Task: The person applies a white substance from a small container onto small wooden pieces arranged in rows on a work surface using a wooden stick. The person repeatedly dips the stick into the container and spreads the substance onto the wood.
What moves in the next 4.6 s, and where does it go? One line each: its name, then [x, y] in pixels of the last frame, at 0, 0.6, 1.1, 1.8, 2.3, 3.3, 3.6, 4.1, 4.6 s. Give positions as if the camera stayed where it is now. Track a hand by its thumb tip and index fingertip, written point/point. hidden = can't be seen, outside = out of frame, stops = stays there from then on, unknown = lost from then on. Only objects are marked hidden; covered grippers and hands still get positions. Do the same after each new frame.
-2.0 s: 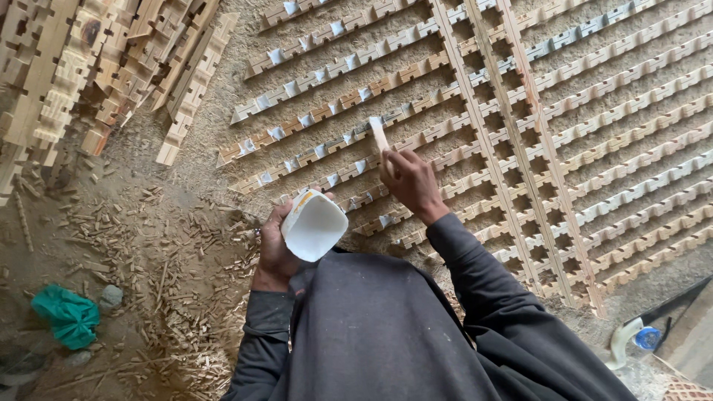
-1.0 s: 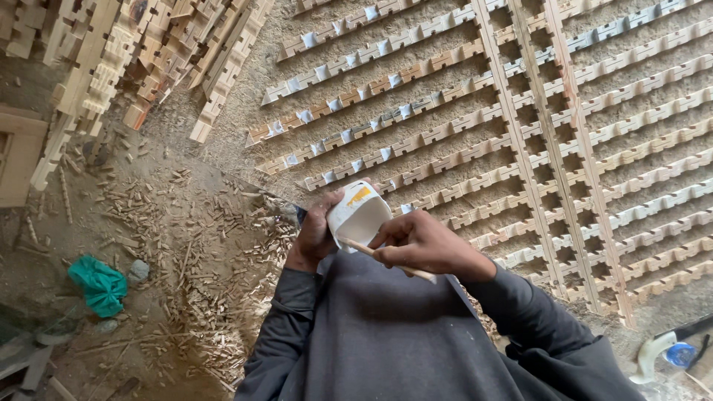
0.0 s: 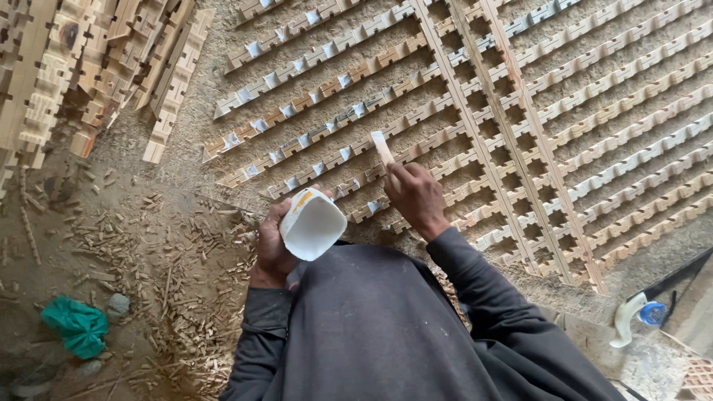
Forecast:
white plastic glue container: [312, 224] [309, 225] [308, 226] [333, 230] [331, 227] [310, 250] [308, 253] [337, 258] [334, 261]
flat wooden applicator stick: [388, 159] [393, 158] [420, 149] [353, 260] [381, 266] [392, 187] [394, 230] [373, 309] [399, 301]
left hand: [290, 200]/[318, 183] [286, 203]/[314, 185] [283, 201]/[312, 184] [315, 209]/[340, 191] [311, 202]/[338, 186] [285, 230]/[312, 212] [283, 233]/[310, 214] [321, 232]/[343, 218] [317, 234]/[335, 228]
right hand: [388, 179]/[389, 171] [396, 177]/[397, 174] [430, 166]/[422, 159] [356, 263]/[348, 259] [385, 265]/[372, 267] [398, 208]/[397, 201] [389, 237]/[386, 219] [374, 316]/[365, 303] [403, 290]/[387, 291]

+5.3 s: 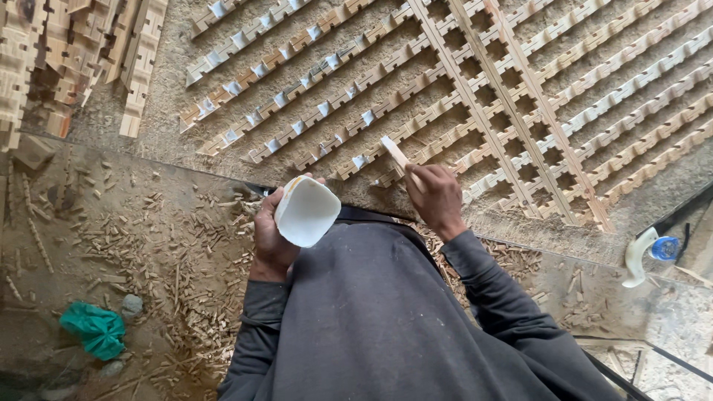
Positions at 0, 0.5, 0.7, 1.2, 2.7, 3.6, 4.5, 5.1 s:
white plastic glue container: [306, 212] [305, 210] [314, 207] [325, 198] [315, 204] [332, 176] [265, 37] [252, 62]
flat wooden applicator stick: [403, 163] [395, 217] [369, 246] [359, 253] [421, 193] [363, 207] outside outside
left hand: [280, 191]/[309, 173] [278, 189]/[305, 171] [291, 180]/[316, 168] [307, 165]/[327, 168] [292, 183]/[319, 166] [314, 149]/[336, 148] outside/[266, 4] [218, 38]/[258, 33]
right hand: [407, 178]/[407, 171] [399, 221]/[390, 210] [377, 252]/[367, 243] [354, 253]/[343, 243] [425, 211]/[422, 201] [368, 211]/[365, 210] outside outside

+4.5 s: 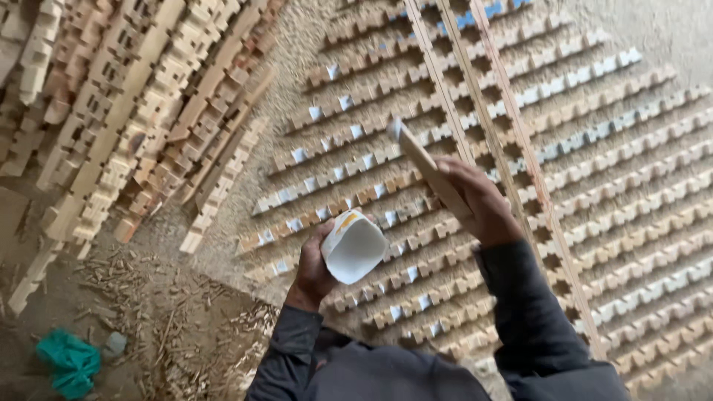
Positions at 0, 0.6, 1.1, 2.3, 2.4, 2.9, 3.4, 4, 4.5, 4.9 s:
white plastic glue container: [354, 246] [330, 240] [325, 238] [326, 242] [327, 243] [327, 241] [327, 235] [360, 271] [345, 258] [333, 252]
flat wooden applicator stick: [430, 173] [364, 41] [342, 50] [376, 70] [378, 70] [385, 66] [396, 196] [377, 304] [408, 247] [398, 124]
left hand: [337, 211]/[360, 214] [305, 216]/[338, 207] [300, 214]/[334, 205] [300, 218]/[332, 209] [302, 218]/[334, 209] [302, 217]/[334, 208] [305, 206]/[332, 198] [342, 238]/[368, 240] [324, 231]/[347, 232] [309, 229]/[336, 215]
right hand: [437, 168]/[425, 162] [366, 50]/[366, 47] [343, 52]/[340, 47] [375, 85]/[383, 88] [378, 88]/[385, 87] [393, 80]/[391, 70] [403, 205]/[398, 201] [385, 309]/[373, 301] [424, 239]/[411, 249] [401, 121]/[400, 117]

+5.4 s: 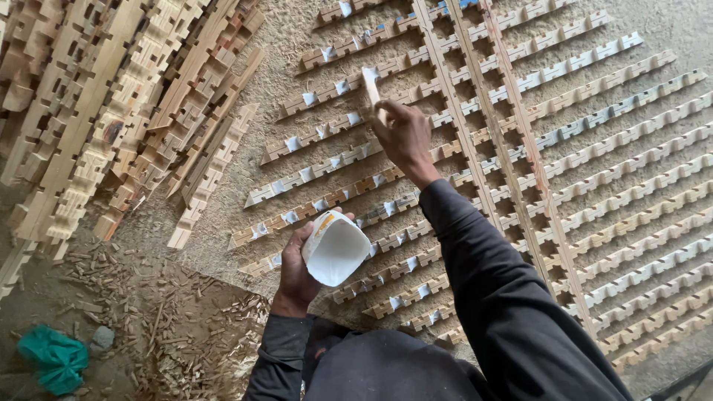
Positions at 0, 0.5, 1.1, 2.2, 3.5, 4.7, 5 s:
white plastic glue container: [335, 248] [336, 253] [338, 254] [343, 252] [346, 282] [352, 275] [370, 289]
flat wooden applicator stick: [375, 100] [402, 139] [391, 148] [410, 155] [445, 226] [438, 267] [414, 341]
left hand: [311, 224]/[338, 208] [311, 230]/[339, 213] [312, 232]/[340, 214] [319, 226]/[347, 211] [323, 259]/[351, 240] [329, 254]/[357, 238] [350, 261]/[375, 250]
right hand: [372, 119]/[377, 110] [396, 148]/[401, 134] [386, 159]/[390, 148] [416, 174]/[414, 166] [451, 221]/[436, 212] [447, 266]/[431, 258] [425, 353]/[411, 342]

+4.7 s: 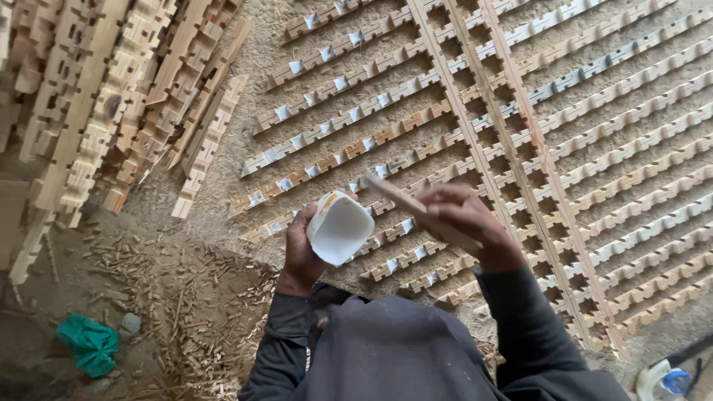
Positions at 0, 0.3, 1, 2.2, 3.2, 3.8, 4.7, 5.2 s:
white plastic glue container: [340, 227] [357, 239] [349, 242] [335, 229] [359, 239] [356, 258] stops
flat wooden applicator stick: [421, 213] [397, 281] [419, 253] [384, 92] [387, 279] [445, 259] [403, 151] [431, 223]
left hand: [316, 207]/[344, 193] [335, 211]/[361, 202] [332, 218]/[359, 205] [314, 206]/[341, 189] [337, 217]/[362, 201] [339, 226]/[361, 227] [332, 224]/[355, 220] [328, 227]/[356, 219]
right hand: [430, 210]/[415, 205] [407, 290]/[395, 282] [424, 249]/[411, 249] [387, 118]/[389, 110] [393, 288]/[384, 279] [448, 252]/[435, 250] [404, 172]/[405, 164] [432, 219]/[421, 209]

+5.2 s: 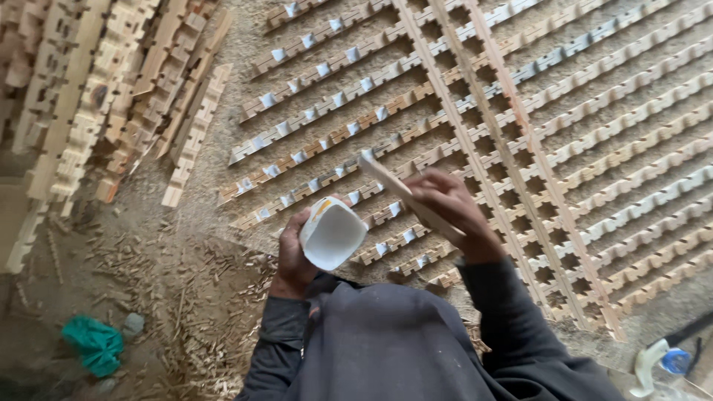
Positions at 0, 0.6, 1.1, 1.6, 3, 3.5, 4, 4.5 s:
white plastic glue container: [333, 233] [349, 245] [332, 236] [332, 238] [334, 237] [338, 239] [350, 242] [372, 261]
flat wooden applicator stick: [410, 197] [382, 294] [397, 269] [411, 165] [414, 203] [429, 187] [434, 256] [393, 301]
left hand: [308, 205]/[338, 197] [331, 217]/[355, 203] [304, 210]/[328, 196] [305, 213]/[328, 200] [308, 215]/[331, 200] [314, 219]/[339, 201] [322, 223]/[348, 203] [353, 238]/[378, 221]
right hand: [410, 193]/[400, 184] [383, 298]/[374, 287] [408, 266]/[398, 261] [412, 178]/[415, 167] [413, 219]/[418, 206] [437, 203]/[436, 198] [444, 273]/[436, 257] [397, 304]/[398, 305]

